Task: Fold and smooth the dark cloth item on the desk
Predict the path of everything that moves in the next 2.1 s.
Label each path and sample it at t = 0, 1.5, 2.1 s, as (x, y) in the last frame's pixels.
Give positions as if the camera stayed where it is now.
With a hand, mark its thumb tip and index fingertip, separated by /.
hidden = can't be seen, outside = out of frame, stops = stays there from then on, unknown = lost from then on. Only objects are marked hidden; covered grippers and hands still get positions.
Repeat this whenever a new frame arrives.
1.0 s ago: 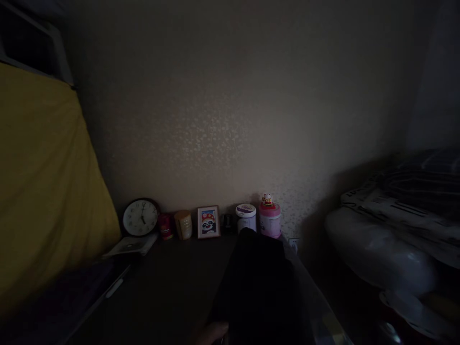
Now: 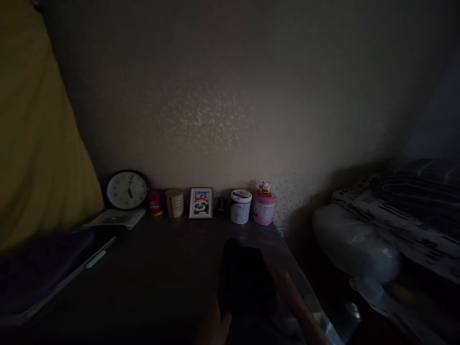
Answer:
right hand: (268, 269)/(262, 269) (221, 260)/(219, 261) (223, 271)/(217, 275)

